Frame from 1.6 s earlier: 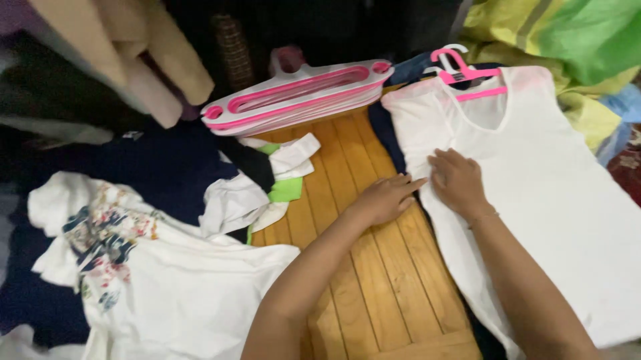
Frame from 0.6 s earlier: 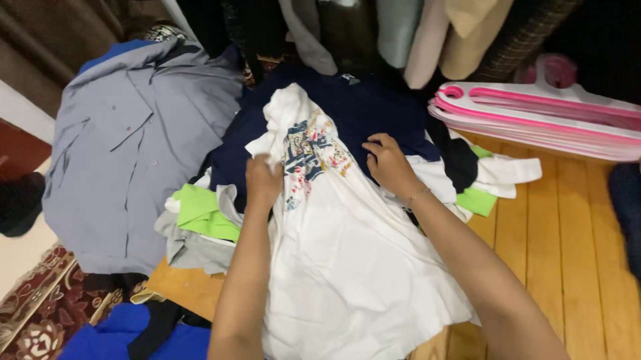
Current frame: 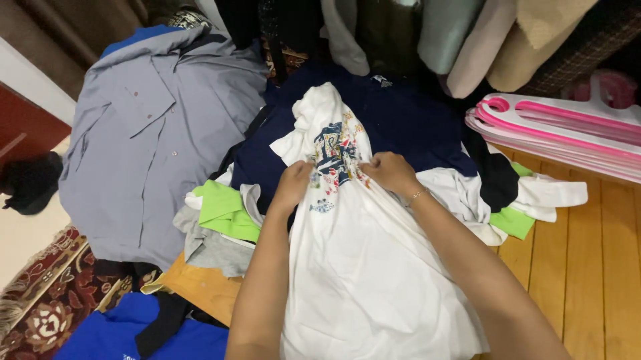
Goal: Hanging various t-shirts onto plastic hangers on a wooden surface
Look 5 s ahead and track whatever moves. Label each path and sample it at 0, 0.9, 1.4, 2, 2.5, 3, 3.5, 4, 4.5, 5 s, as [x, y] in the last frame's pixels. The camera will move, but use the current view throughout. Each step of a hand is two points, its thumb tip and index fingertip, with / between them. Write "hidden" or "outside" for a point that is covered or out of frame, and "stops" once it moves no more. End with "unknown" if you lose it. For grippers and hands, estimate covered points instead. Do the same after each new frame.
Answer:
white t-shirt with colorful print: [339, 178] [415, 212] [478, 258] [568, 225] [572, 220] [623, 184] [590, 219] [521, 335] [502, 325] [489, 321]
left hand: [310, 164]/[314, 173] [345, 193]/[349, 180] [425, 203]/[431, 196] [462, 181]/[461, 150] [445, 162]/[446, 162] [463, 149]/[461, 141] [440, 148]/[437, 148] [482, 202]/[486, 197] [500, 239]/[499, 207] [511, 184]/[498, 192]
right hand: [361, 168]/[371, 170] [529, 217]/[534, 204] [606, 314]/[591, 273] outside outside outside outside outside [597, 279]/[599, 261] [577, 245]/[595, 246]

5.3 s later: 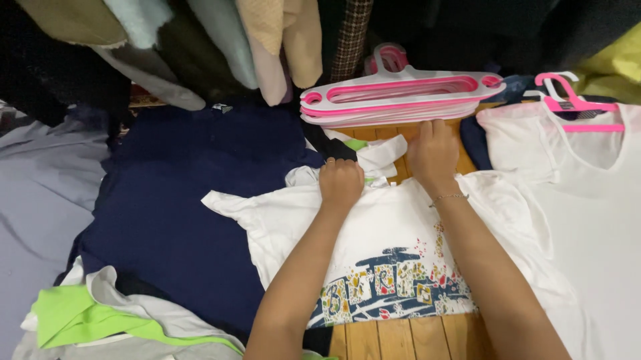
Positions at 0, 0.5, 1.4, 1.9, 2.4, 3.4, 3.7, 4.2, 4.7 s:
white plastic hanger: [399, 75] [396, 76] [390, 118] [390, 120] [404, 109] [449, 142] [447, 145] [450, 145] [427, 153]
left hand: [356, 165]/[349, 170] [357, 165]/[349, 169] [362, 158]/[361, 159] [352, 174]/[348, 178] [339, 187]/[339, 179] [332, 192]/[339, 178] [336, 188]/[338, 183] [339, 175]/[341, 173] [356, 173]/[357, 173]
right hand: [420, 140]/[424, 131] [404, 141]/[414, 104] [409, 131]/[424, 124] [424, 128]/[431, 118] [448, 120]/[452, 107] [499, 150]/[496, 138] [496, 151]/[493, 140] [499, 152]/[495, 140] [477, 159]/[474, 145]

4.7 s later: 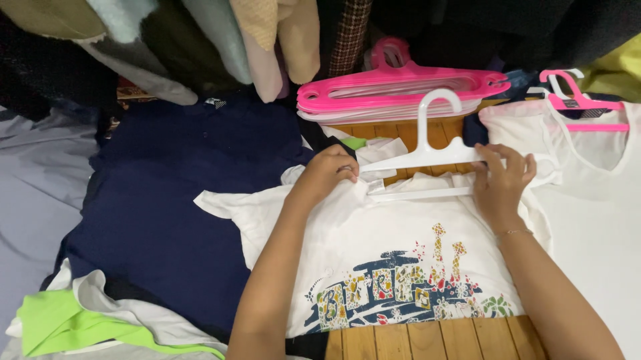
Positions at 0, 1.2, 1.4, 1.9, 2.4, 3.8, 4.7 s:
white plastic hanger: [429, 155] [383, 172] [379, 170] [360, 157] [355, 151] [363, 169] [373, 171]
left hand: [356, 177]/[356, 176] [364, 212]/[367, 153] [363, 201]/[363, 143] [336, 164]/[332, 166] [333, 162]/[327, 164] [335, 181]/[328, 177] [358, 173]/[348, 176]
right hand: [481, 162]/[479, 148] [429, 184]/[427, 172] [426, 181]/[426, 168] [420, 197]/[417, 193] [413, 207]/[408, 196] [476, 168]/[475, 166] [432, 178]/[432, 173]

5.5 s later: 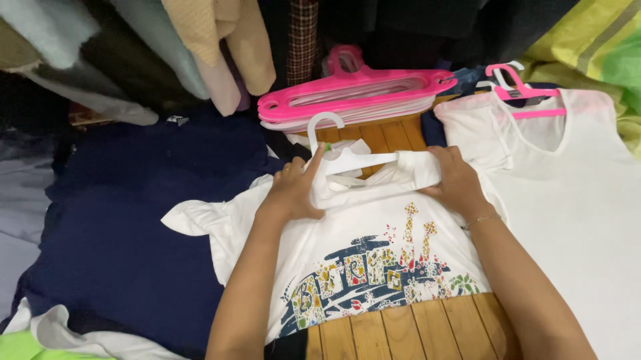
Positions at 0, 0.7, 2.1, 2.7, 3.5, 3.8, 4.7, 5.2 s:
white t-shirt with colorful print: [366, 268] [362, 269] [555, 214] [555, 172] [565, 167] [571, 165] [572, 166] [585, 173]
white plastic hanger: [333, 165] [322, 168] [532, 119] [517, 102] [518, 92] stops
left hand: [324, 217]/[322, 146] [310, 219]/[300, 143] [527, 164]/[507, 116] [516, 139]/[502, 102] [548, 125]/[548, 111] [571, 249]/[566, 241] [494, 213]/[514, 193] [521, 240]/[535, 226]
right hand: [413, 190]/[429, 148] [446, 223]/[441, 205] outside outside [621, 187]/outside [596, 187]/[616, 184] outside outside

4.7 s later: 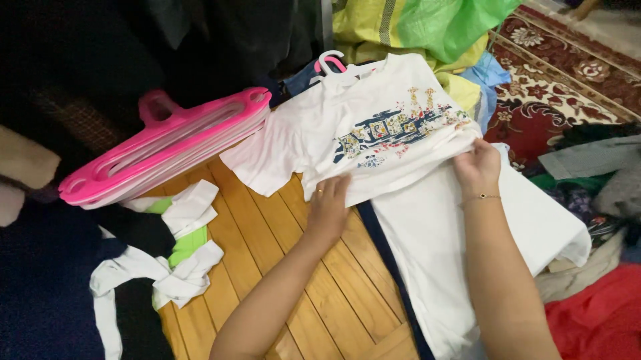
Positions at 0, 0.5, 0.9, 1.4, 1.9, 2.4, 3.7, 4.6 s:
white t-shirt with colorful print: [391, 135] [394, 140] [398, 143] [397, 146] [399, 154] [404, 156] [416, 153] [404, 153]
left hand: [343, 202]/[349, 178] [368, 219]/[371, 202] [377, 233]/[385, 228] [436, 297]/[451, 274] [462, 346]/[500, 327] outside [330, 187]/[327, 182] [307, 199]/[311, 190]
right hand: [474, 130]/[473, 122] [516, 138]/[538, 130] [531, 139]/[532, 131] [572, 178]/[606, 158] [620, 228]/outside [603, 252]/[637, 241] [342, 171]/[335, 169] [316, 200]/[312, 187]

